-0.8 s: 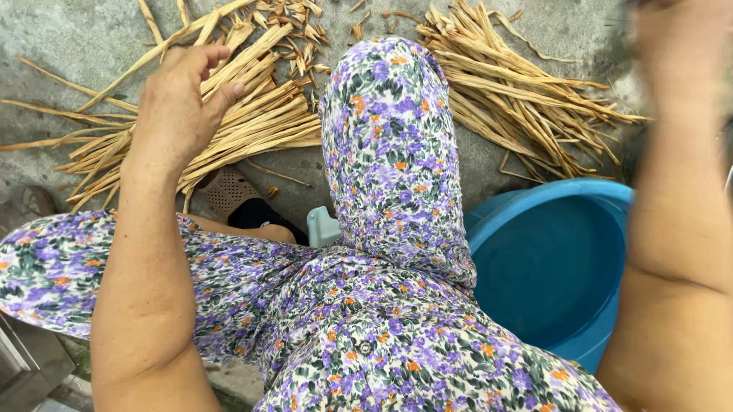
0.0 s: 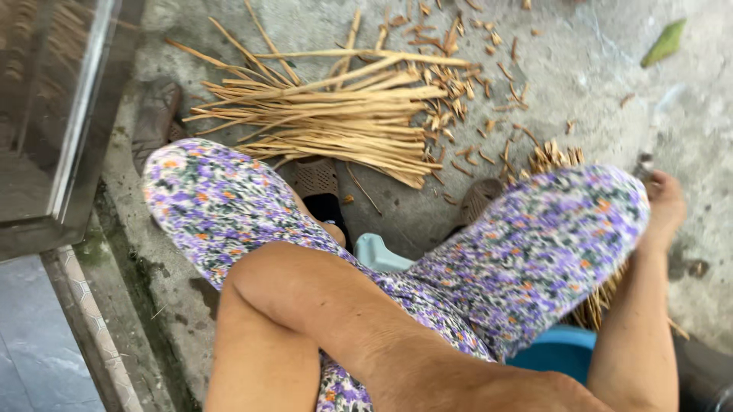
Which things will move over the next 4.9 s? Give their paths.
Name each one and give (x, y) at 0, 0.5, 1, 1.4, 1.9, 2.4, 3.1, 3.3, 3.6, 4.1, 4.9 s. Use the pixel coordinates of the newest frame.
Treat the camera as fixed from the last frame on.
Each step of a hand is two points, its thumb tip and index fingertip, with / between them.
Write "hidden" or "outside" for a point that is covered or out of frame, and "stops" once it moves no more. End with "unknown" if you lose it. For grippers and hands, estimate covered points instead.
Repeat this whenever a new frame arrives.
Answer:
metal scissors: (646, 169) (637, 131) (620, 61) (610, 36) (619, 35) (556, 39) (513, 20) (556, 22) (553, 18) (614, 14) (562, 20)
bunch of dried plant stalks: hidden hidden hidden (358, 91) (402, 20) (475, 73) (467, 49) (466, 58) (475, 64) (480, 85) (451, 83)
left hand: outside/(593, 411) (583, 403)/(578, 370) (372, 42)/(370, 50) (368, 95)/(371, 85) (419, 32)/(411, 26) (482, 107)/(480, 98) (470, 78)/(479, 31) (463, 81)/(469, 30) (472, 103)/(472, 45) (465, 110)/(481, 102) (469, 85)/(477, 61)
right hand: (633, 178)/(648, 163) (637, 81)/(648, 56) (606, 41)/(607, 33) (582, 35)/(588, 31) (589, 22)/(602, 7) (489, 52)/(531, 8) (471, 58)/(515, 3) (500, 34)/outside (483, 41)/outside (548, 20)/outside (500, 49)/outside

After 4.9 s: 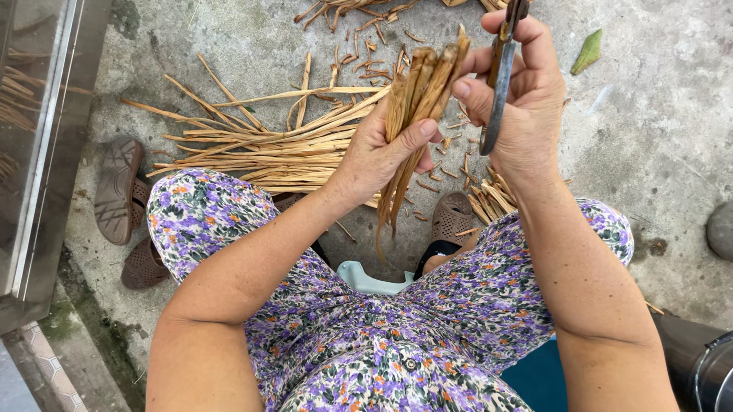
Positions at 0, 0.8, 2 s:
metal scissors: (504, 57) (481, 64) (411, 83)
bunch of dried plant stalks: (412, 120) (407, 111) (359, 93)
left hand: (430, 121)/(434, 98) (435, 122)/(434, 111) (378, 74)/(382, 67)
right hand: (452, 87)/(492, 32) (441, 97)/(472, 43) (385, 138)/(421, 63)

